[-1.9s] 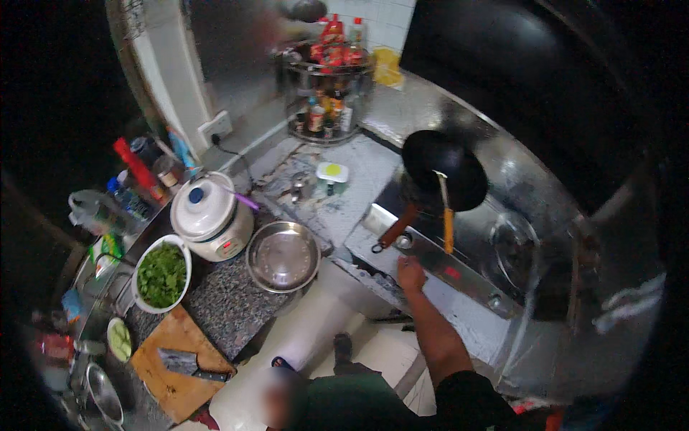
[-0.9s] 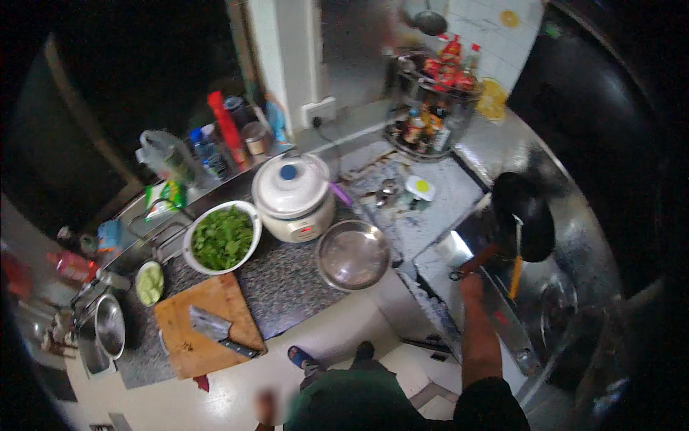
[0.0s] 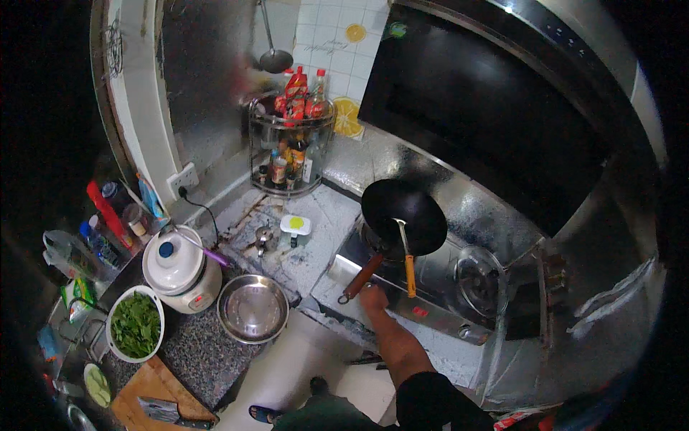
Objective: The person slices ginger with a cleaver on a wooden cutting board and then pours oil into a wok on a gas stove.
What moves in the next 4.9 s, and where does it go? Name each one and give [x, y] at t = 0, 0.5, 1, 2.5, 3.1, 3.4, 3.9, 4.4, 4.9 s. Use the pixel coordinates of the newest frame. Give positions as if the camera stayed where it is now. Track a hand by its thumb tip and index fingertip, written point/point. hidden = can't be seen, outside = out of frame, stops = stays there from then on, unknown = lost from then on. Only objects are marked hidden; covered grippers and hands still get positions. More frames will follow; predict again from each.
metal spatula with yellow handle: [407, 251] [407, 251] [407, 251] [407, 251] [407, 251] [407, 251] [408, 252] [449, 229] [450, 199]
left hand: [239, 422]/outside outside outside outside outside outside outside outside outside
right hand: [362, 286]/[369, 291] [368, 289]/[373, 292] [372, 285]/[378, 289] [373, 282]/[373, 279] [366, 289]/[371, 285] [367, 301]/[374, 297] [413, 294]/[416, 284] [466, 197]/[472, 202] [478, 182]/[476, 190]

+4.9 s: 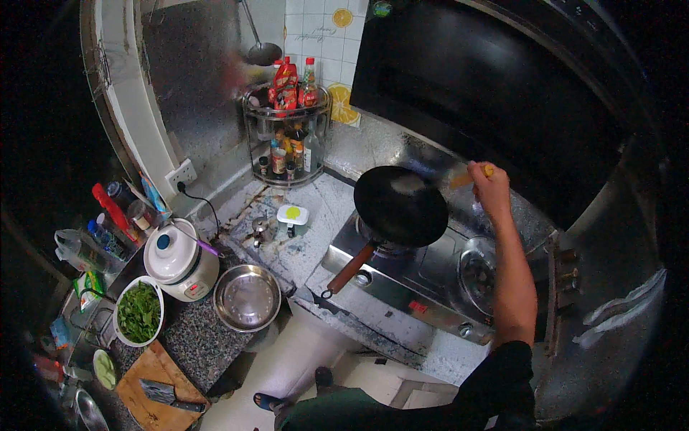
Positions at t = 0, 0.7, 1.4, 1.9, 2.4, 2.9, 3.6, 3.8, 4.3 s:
metal spatula with yellow handle: [444, 185] [431, 227] [396, 241] stops
right hand: [470, 166]/[470, 174] [451, 226]/[453, 219] [386, 300]/[384, 281] unknown

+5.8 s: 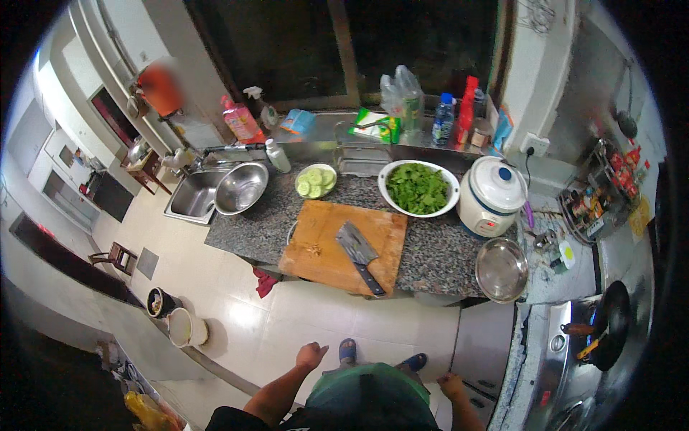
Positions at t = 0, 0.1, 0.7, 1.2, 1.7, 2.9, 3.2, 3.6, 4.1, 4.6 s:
metal spatula with yellow handle: [599, 339] [599, 339] [599, 339] [599, 339] [599, 339] [635, 333] [621, 359] hidden [604, 357] [602, 360]
left hand: [327, 348]/[318, 353] [315, 351]/[307, 355] [309, 342]/[300, 345] [350, 344]/[336, 344] [508, 334]/[503, 325] [564, 345]/[568, 330] [563, 342]/[564, 330] [564, 332]/[560, 327] [551, 295]/[543, 289] [526, 249]/[516, 243]
right hand: [438, 380]/[442, 382] [428, 383]/[432, 385] [409, 407]/[411, 414] [411, 412]/[413, 415] [516, 402]/[525, 396] unknown

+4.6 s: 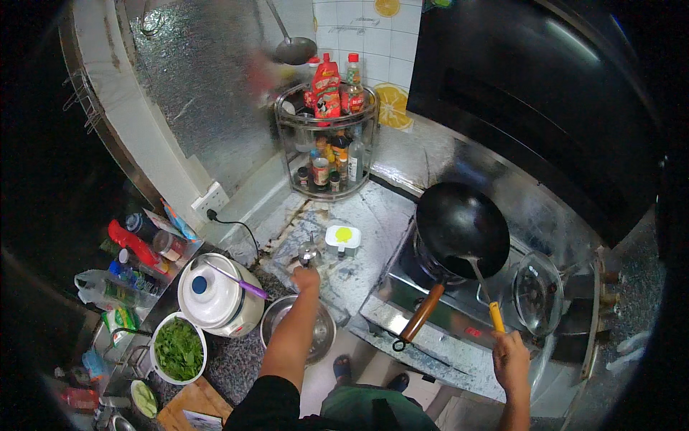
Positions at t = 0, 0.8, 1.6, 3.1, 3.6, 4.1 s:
metal spatula with yellow handle: [486, 292] [488, 286] [511, 250] [450, 272] stops
small steel oil pot with spout: [310, 255] [312, 260] [332, 312] [330, 303] stops
left hand: [310, 265]/[298, 269] [314, 270]/[310, 271] [320, 327]/[317, 336] [324, 324]/[323, 325] [326, 323]/[324, 320] [325, 325]/[321, 325]
right hand: [497, 347]/[497, 337] [494, 343]/[497, 326] [529, 223]/[534, 230] [449, 337]/[456, 319] [429, 364]/[435, 356] [442, 353]/[450, 343]

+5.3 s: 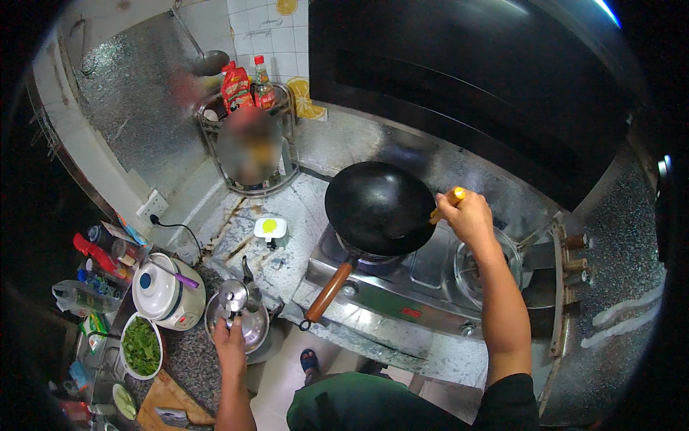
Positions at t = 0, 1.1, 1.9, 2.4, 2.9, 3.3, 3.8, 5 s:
metal spatula with yellow handle: [430, 221] [464, 249] [463, 255] [466, 255] [469, 256] [472, 259] [483, 262] [486, 264]
small steel oil pot with spout: [237, 296] [289, 233] [298, 234] [307, 227] [317, 221] [326, 216] [364, 213] [340, 197]
left hand: [238, 319]/[238, 318] [263, 239]/[267, 253] [270, 237]/[275, 253] [279, 228]/[283, 245] [291, 219]/[293, 237] [305, 210]/[303, 230] [360, 201]/[344, 214] [346, 182]/[322, 188]
right hand: [438, 197]/[444, 205] [489, 293]/[492, 284] [486, 296]/[489, 288] [488, 299]/[491, 291] [489, 305]/[493, 295] [491, 310]/[496, 300] [503, 319]/[508, 308] [511, 328]/[516, 316]

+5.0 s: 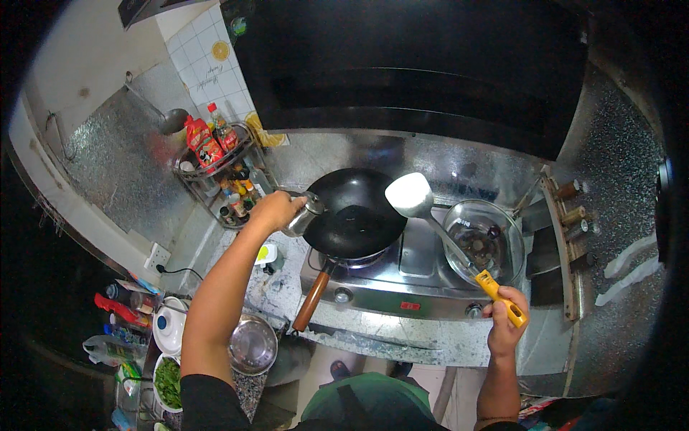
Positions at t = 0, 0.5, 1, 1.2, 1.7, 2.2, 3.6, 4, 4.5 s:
metal spatula with yellow handle: [450, 245] [468, 250] [462, 253] [454, 250] [459, 249] [460, 251] [439, 242] [432, 237] [456, 248]
small steel oil pot with spout: [305, 213] [347, 197] [311, 179] [298, 192] [333, 219] [325, 216] [301, 214] [306, 217] [351, 190]
left hand: [305, 199]/[288, 209] [345, 183]/[331, 195] [314, 169]/[297, 178] [301, 184]/[283, 193] [334, 202]/[316, 214] [327, 201]/[309, 210] [283, 205]/[284, 226] [296, 214]/[290, 226] [353, 188]/[336, 193]
right hand: [498, 305]/[501, 291] [511, 315]/[517, 301] [506, 316]/[511, 303] [502, 312]/[506, 299] [507, 312]/[512, 297] [508, 313]/[513, 299] [475, 304]/[479, 294] [463, 299]/[464, 293] [477, 316]/[481, 310]

